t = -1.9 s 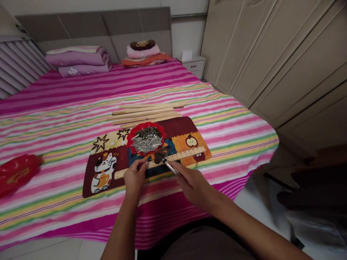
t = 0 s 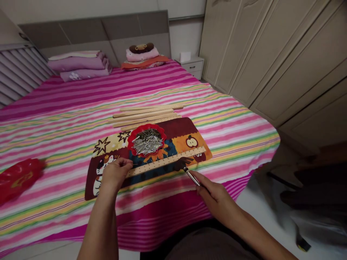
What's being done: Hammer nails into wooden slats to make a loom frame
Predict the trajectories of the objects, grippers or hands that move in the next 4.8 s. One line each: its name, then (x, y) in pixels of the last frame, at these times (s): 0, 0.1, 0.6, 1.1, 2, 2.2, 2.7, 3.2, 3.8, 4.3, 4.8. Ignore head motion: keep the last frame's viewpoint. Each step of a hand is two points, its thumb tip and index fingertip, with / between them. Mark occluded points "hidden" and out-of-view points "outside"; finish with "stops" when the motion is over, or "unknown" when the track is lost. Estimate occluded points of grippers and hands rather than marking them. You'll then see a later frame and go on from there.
claw hammer: (191, 176) (191, 177) (191, 177) (187, 178) (164, 171) (157, 168) (161, 169) (189, 174) (189, 178) (187, 180) (187, 181)
metal nail: (133, 165) (135, 166) (141, 165) (145, 164) (146, 165) (145, 165) (145, 165) hidden hidden hidden hidden
metal nail: hidden hidden hidden hidden hidden hidden hidden hidden (131, 156) (132, 173) (134, 167)
left hand: (131, 164)/(130, 165) (133, 165)/(132, 166) (138, 166)/(138, 168) (145, 165)/(144, 166) (144, 167)/(144, 168) (144, 167)/(144, 168) (143, 168)/(143, 168) (142, 150)/(144, 152) (128, 160)/(127, 161) (132, 174)/(131, 175) (135, 165)/(131, 164)
right hand: (198, 186)/(188, 171) (198, 187)/(188, 172) (197, 186)/(187, 171) (192, 187)/(182, 172) (171, 180)/(159, 166) (165, 176)/(152, 163) (170, 177)/(158, 165) (198, 184)/(188, 169) (195, 186)/(185, 172) (193, 189)/(183, 174) (192, 190)/(182, 175)

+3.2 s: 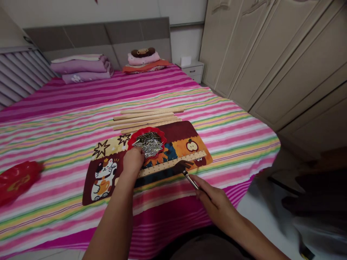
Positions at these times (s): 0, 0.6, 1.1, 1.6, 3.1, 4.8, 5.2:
claw hammer: (190, 180) (189, 184) (188, 186) (187, 187) (164, 180) (182, 253) (183, 237)
metal nail: hidden (131, 160) (132, 178) (134, 171) (133, 173) hidden hidden
left hand: (143, 154)/(144, 156) (128, 164)/(127, 165) (132, 178)/(130, 180) (135, 169)/(131, 168) (132, 175)/(131, 172) unknown
right hand: (199, 191)/(189, 175) (196, 193)/(186, 177) (194, 195)/(183, 179) (193, 197)/(183, 180) (174, 191)/(162, 176) outside/(175, 259) (193, 247)/(173, 238)

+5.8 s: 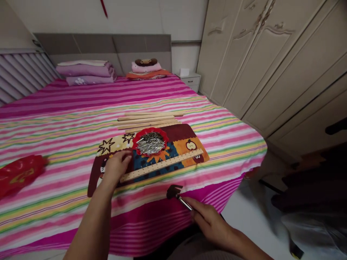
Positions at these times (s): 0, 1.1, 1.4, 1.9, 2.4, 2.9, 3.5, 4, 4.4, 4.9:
claw hammer: (184, 203) (185, 193) (185, 195) (162, 180) (144, 172) (178, 179) (185, 178) (180, 181) (182, 183) (178, 186)
metal nail: hidden hidden hidden hidden hidden hidden hidden (138, 142) (137, 145) (130, 172)
right hand: (193, 212)/(179, 199) (192, 201)/(182, 187) (192, 203)/(181, 190) (170, 187)/(159, 176) (151, 178)/(139, 170) (185, 187)/(175, 175) (191, 186)/(181, 175) (189, 189)/(179, 178) (189, 193)/(179, 180) (186, 195)/(175, 182)

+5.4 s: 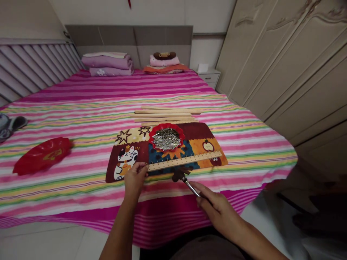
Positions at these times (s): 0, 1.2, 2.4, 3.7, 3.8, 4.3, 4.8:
claw hammer: (191, 188) (201, 180) (197, 185) (163, 169) (157, 168) (160, 180) (199, 192)
left hand: (149, 165)/(147, 166) (149, 148)/(149, 148) (139, 166)/(138, 164) (144, 167)/(144, 168) (144, 167)/(144, 168) (143, 168)/(144, 169) (152, 147)/(154, 147)
right hand: (199, 197)/(187, 181) (210, 190)/(198, 175) (206, 195)/(194, 181) (172, 177)/(160, 166) (164, 173)/(153, 164) (169, 187)/(153, 174) (208, 201)/(194, 183)

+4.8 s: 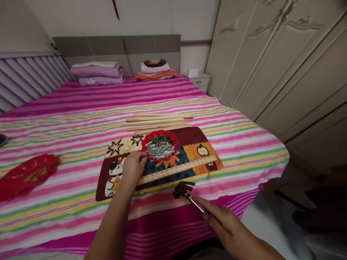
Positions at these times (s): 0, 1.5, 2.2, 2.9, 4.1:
claw hammer: (195, 204) (196, 202) (193, 207) (190, 207) (190, 209)
metal nail: hidden (131, 164) (128, 181) stops
left hand: (144, 158)/(147, 157) (132, 167)/(132, 162) (130, 183)/(128, 179) (124, 185)/(127, 181) (131, 178)/(127, 177)
right hand: (205, 214)/(189, 195) (206, 214)/(193, 196) (202, 218)/(189, 200) (198, 218)/(186, 199) (198, 220)/(185, 201)

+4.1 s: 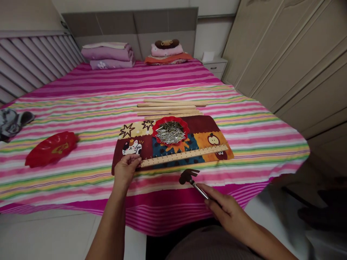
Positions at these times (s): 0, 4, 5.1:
left hand: (143, 157)/(140, 157) (142, 165)/(143, 161) (148, 165)/(144, 155)

